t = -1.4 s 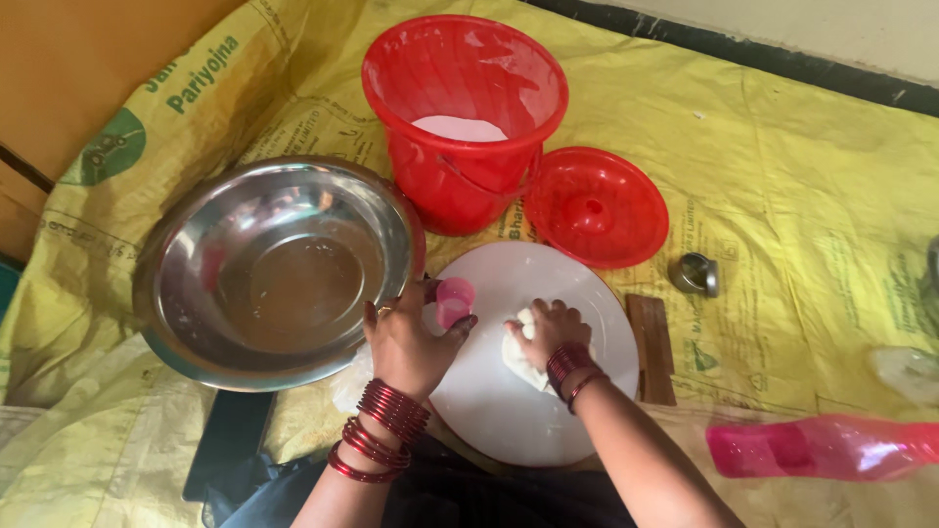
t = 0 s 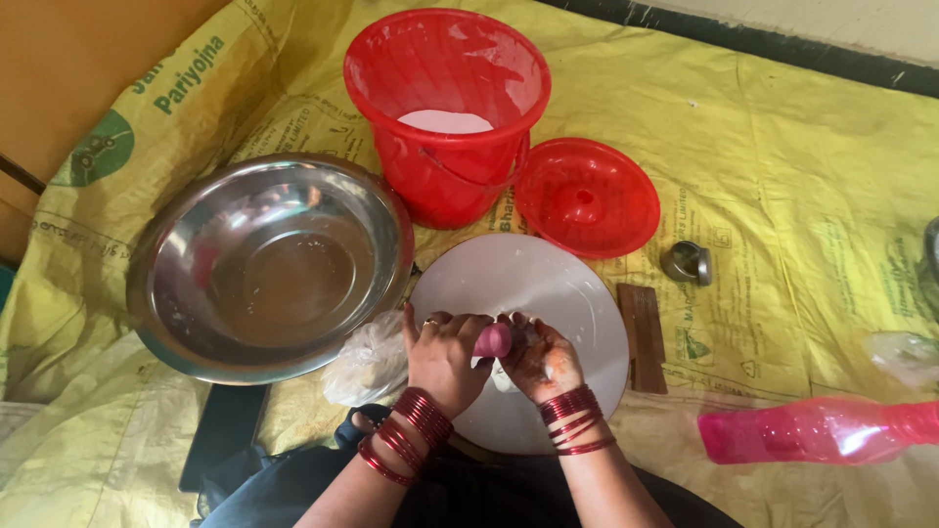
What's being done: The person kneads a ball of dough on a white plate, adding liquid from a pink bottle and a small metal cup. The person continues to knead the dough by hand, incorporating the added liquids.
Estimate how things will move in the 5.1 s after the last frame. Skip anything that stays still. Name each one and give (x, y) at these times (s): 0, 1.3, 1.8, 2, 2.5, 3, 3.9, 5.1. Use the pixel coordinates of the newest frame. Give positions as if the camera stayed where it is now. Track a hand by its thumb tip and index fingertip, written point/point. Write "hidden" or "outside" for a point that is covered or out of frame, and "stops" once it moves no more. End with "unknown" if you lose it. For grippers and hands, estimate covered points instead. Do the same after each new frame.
white dough ball: (505, 374) (505, 374) (485, 352) (478, 355) (479, 356) (482, 357) (479, 324) (452, 356)
small pink bottle cap: (493, 340) (489, 331) (447, 294) (439, 293) (438, 294) (438, 296) (437, 299) (424, 298)
left hand: (489, 358)/(486, 320) (494, 353)/(483, 309) (464, 314)/(438, 280) (458, 312)/(430, 279) (456, 313)/(428, 280) (455, 315)/(429, 281) (453, 319)/(424, 283) (446, 318)/(413, 279)
right hand: (539, 319)/(520, 315) (512, 331)/(502, 326) (524, 327)/(529, 351) (502, 312)/(501, 333) (502, 347)/(506, 362) (529, 349)/(538, 351) (502, 350)/(508, 314) (500, 362)/(509, 313)

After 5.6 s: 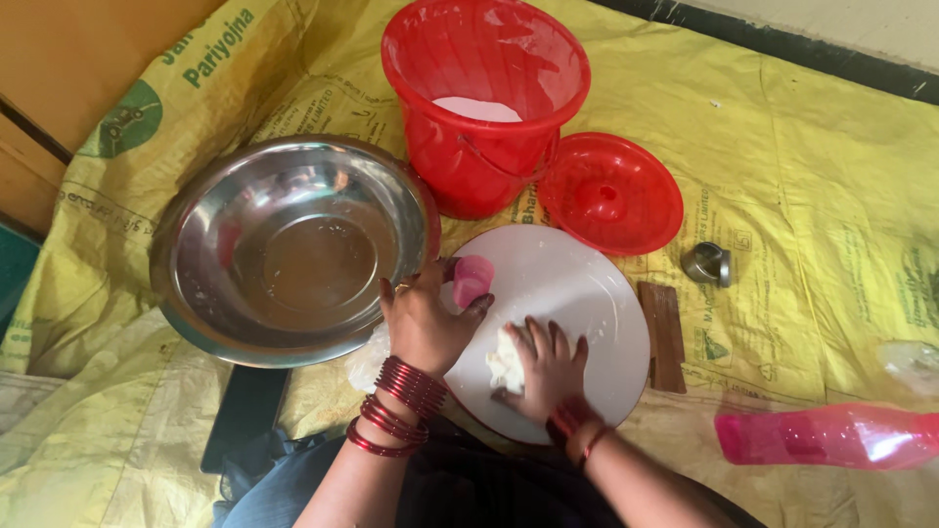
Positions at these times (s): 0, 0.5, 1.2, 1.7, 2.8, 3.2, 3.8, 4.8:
white dough ball: (516, 361) (523, 334) (519, 338) (524, 350) (552, 325) (554, 338) (545, 310) (567, 312)
small pink bottle cap: (471, 280) (474, 280) (359, 236) (330, 279) (343, 284) stops
left hand: (487, 302)/(457, 265) (489, 302)/(460, 264) (374, 241)/(352, 220) (338, 282)/(320, 269) (552, 334)/(548, 283) (540, 365)/(558, 303) (531, 296)/(525, 279) (543, 335)/(545, 300)
right hand: (496, 396)/(508, 323) (495, 330)/(506, 301) (493, 338)/(503, 309) (496, 384)/(495, 339) (567, 321)/(573, 301) (548, 360)/(565, 308) (553, 290)/(562, 286) (577, 345)/(588, 301)

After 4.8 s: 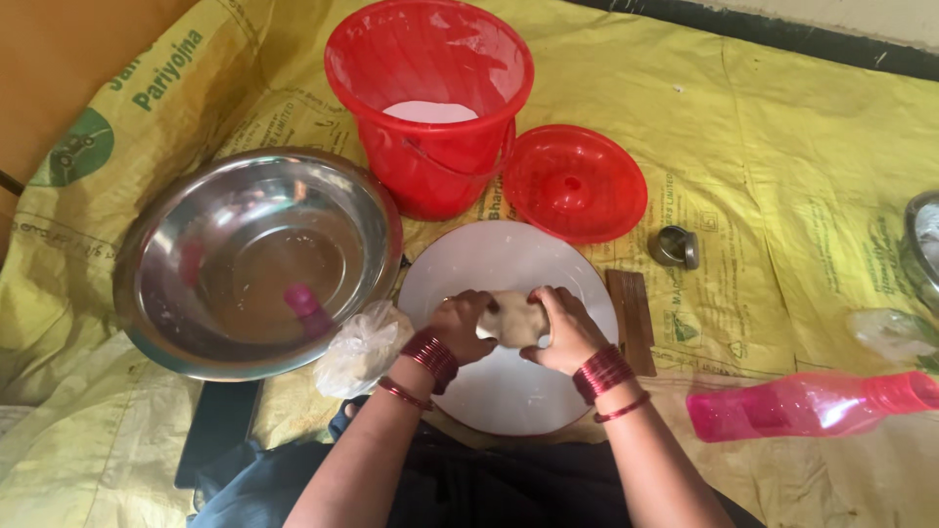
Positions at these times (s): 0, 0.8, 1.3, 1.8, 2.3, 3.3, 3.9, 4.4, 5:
white dough ball: (514, 318) (500, 342) (498, 297) (497, 306) (491, 351) (470, 387) (460, 302) stops
left hand: (494, 342)/(493, 308) (493, 378)/(497, 315) (496, 319)/(477, 297) (483, 316)/(472, 305) (486, 385)/(468, 330) (401, 315)/(399, 289) (390, 294)/(384, 273) (375, 284)/(366, 262) (372, 283)/(365, 266)
right hand: (525, 350)/(532, 305) (507, 371)/(506, 318) (509, 321)/(518, 292) (507, 323)/(523, 296) (506, 381)/(520, 330) (450, 416)/(454, 366) (447, 283)/(469, 279) (518, 401)/(485, 369) (487, 475)/(441, 458)

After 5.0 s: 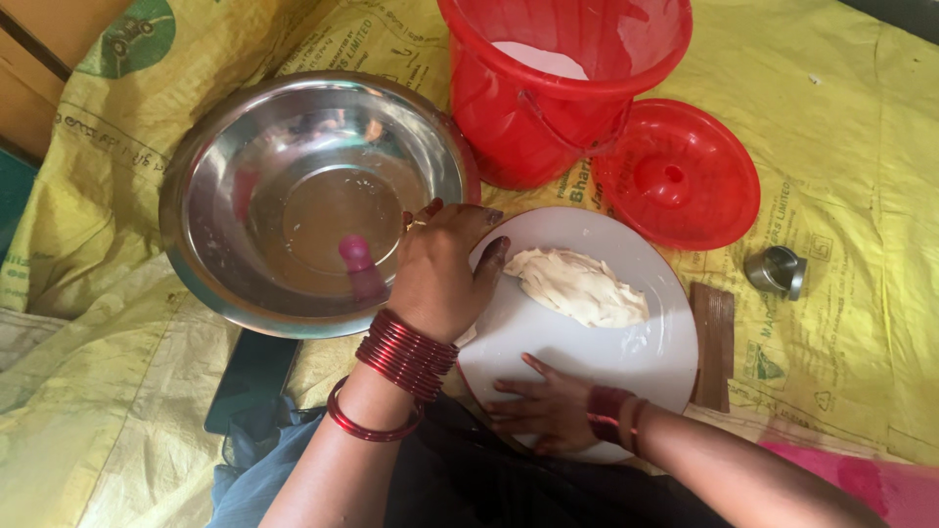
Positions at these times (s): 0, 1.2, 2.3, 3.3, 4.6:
white dough ball: (577, 287) (567, 290) (572, 349) (562, 340) (587, 342)
left hand: (501, 245)/(496, 222) (508, 253)/(495, 232) (517, 276)/(508, 255) stops
right hand: (539, 454)/(495, 427) (559, 250)/(564, 243) (555, 360)/(561, 341) (555, 353)/(559, 345) (710, 365)/(702, 373)

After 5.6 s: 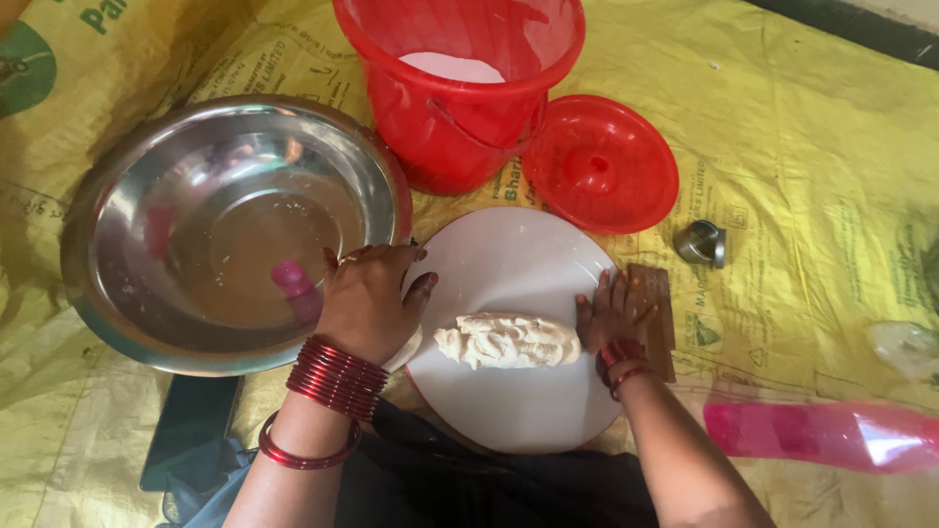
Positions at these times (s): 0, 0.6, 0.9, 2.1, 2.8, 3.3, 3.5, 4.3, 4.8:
white dough ball: (508, 342) (508, 342) (489, 358) (481, 253) (507, 334) (513, 295) (509, 273) (501, 328) (479, 340)
left hand: (428, 282)/(420, 257) (431, 290)/(419, 268) (431, 293)/(419, 267) (437, 293)/(424, 267) (437, 298)/(425, 272) (440, 296)/(428, 271) (443, 300)/(430, 275) (445, 304)/(436, 277) (448, 307)/(438, 283)
right hand: (581, 298)/(607, 272) (484, 272)/(474, 242) (457, 383)/(438, 337) (460, 251)/(471, 230) (568, 391)/(541, 377) (489, 330)/(499, 271) (493, 283)/(509, 250) (457, 373)/(452, 333) (465, 363)/(487, 310)

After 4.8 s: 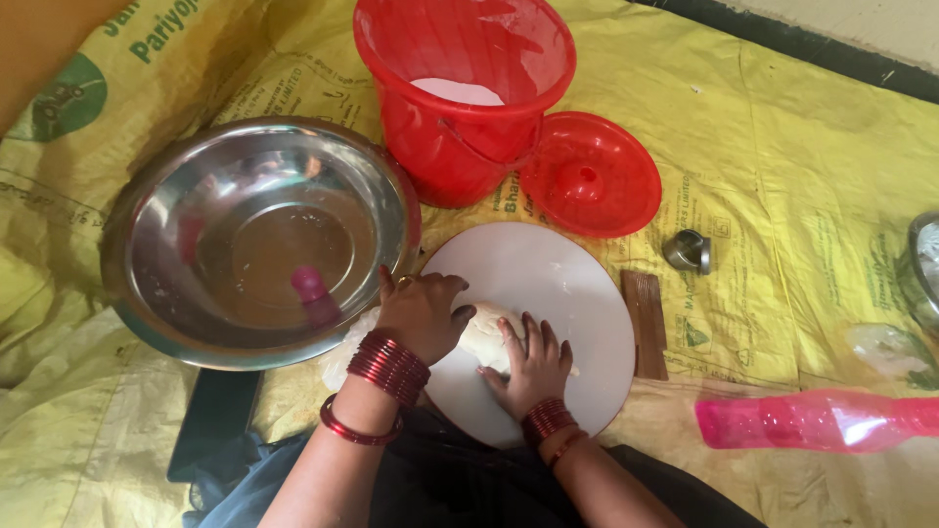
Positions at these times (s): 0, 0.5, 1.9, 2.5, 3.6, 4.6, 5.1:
white dough ball: (502, 339) (531, 284) (552, 360) (542, 303) (540, 356) (544, 304) (544, 344)
left hand: (470, 312)/(460, 290) (466, 306)/(455, 285) (471, 312)/(463, 289) (469, 314)/(462, 287) (525, 384)/(532, 323) (539, 287)/(517, 284) (529, 371)/(523, 318)
right hand: (484, 369)/(505, 318) (529, 284)/(538, 256) (472, 389)/(486, 341) (472, 276)/(490, 276) (540, 372)/(549, 327) (548, 285)/(565, 284) (557, 378)/(557, 332)

